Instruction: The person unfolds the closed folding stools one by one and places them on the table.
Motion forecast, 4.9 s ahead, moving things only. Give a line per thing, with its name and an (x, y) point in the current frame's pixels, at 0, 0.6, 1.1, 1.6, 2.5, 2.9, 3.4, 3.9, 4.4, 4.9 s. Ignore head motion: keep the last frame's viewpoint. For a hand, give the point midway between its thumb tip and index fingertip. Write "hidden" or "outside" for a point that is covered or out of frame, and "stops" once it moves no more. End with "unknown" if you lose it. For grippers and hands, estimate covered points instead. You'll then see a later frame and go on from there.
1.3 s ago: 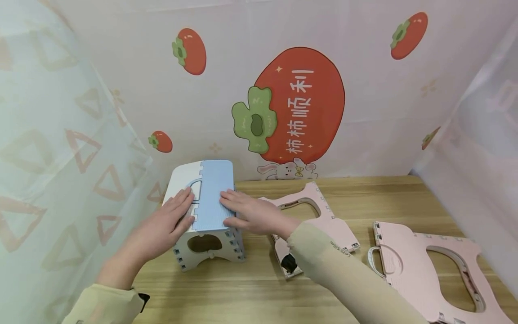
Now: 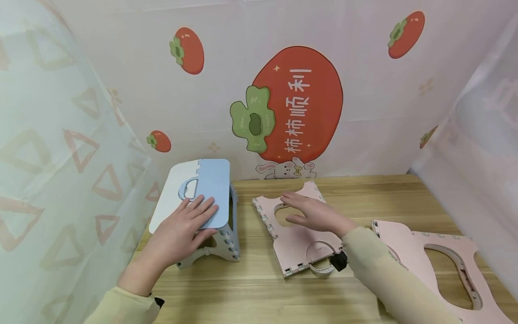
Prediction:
blue and white folding stool: (197, 204) (189, 203) (187, 204) (185, 204) (187, 205) (187, 206) (192, 207) (192, 206) (190, 199) (185, 195)
left hand: (211, 221) (205, 215) (203, 213) (194, 221) (199, 216) (199, 217) (195, 224) (187, 223) (169, 216) (156, 208)
right hand: (279, 210) (296, 214) (299, 219) (296, 221) (301, 236) unknown

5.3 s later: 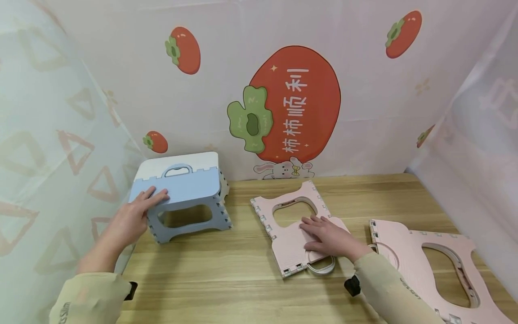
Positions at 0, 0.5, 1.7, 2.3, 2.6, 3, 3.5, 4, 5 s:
left hand: (150, 202) (148, 199) (157, 201) (211, 211) (238, 221) (260, 226) (270, 231) (275, 234) (273, 245)

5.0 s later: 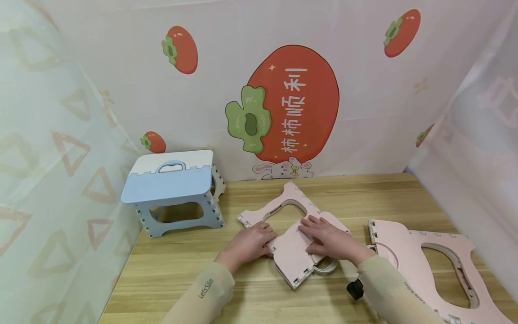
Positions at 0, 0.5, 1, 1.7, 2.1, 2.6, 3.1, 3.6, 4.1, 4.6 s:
pink folding stool: (295, 232) (291, 232) (288, 232) (286, 232) (285, 231) (283, 231) stops
left hand: (272, 246) (273, 249) (272, 251) (271, 252) stops
right hand: (299, 240) (300, 238) (303, 238) (311, 232) (320, 226) (329, 223) (332, 227) (326, 233) stops

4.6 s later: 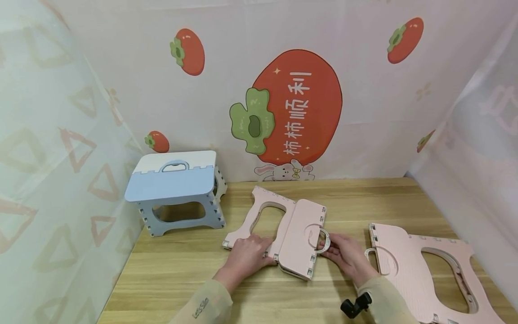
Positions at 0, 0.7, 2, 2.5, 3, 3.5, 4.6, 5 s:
pink folding stool: (282, 231) (283, 231) (286, 228) (289, 226) (291, 223) (292, 220) (292, 217) (292, 215)
left hand: (269, 255) (267, 254) (271, 254) (273, 252) (274, 248) stops
right hand: (323, 236) (323, 236) (329, 227) (331, 220) (332, 214) (332, 210) (329, 201) (328, 198)

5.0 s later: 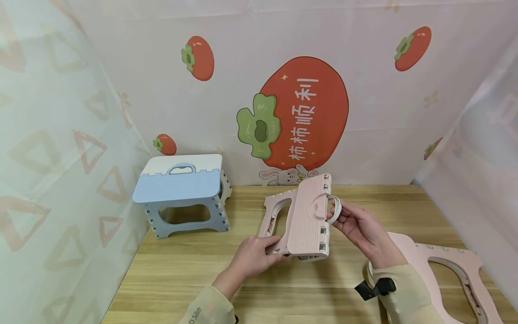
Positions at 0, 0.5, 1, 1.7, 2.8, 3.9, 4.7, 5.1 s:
left hand: (281, 250) (282, 247) (284, 246) (285, 246) (286, 245) (288, 247) (293, 250) (295, 253)
right hand: (333, 203) (333, 200) (332, 195) (329, 191) (320, 186) (315, 184) (310, 183) (309, 182)

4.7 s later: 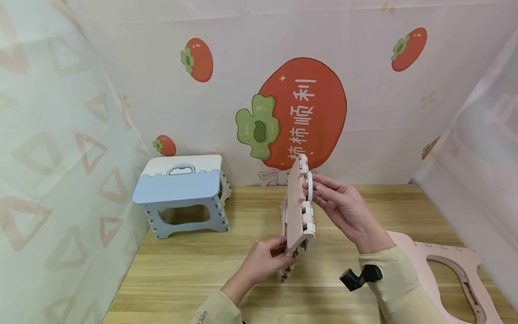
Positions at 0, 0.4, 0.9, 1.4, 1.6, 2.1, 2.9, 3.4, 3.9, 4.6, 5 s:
right hand: (309, 182) (307, 182) (303, 181) (299, 182) (301, 182) (306, 184) (309, 219) (300, 239) (294, 248) (292, 250) (290, 251)

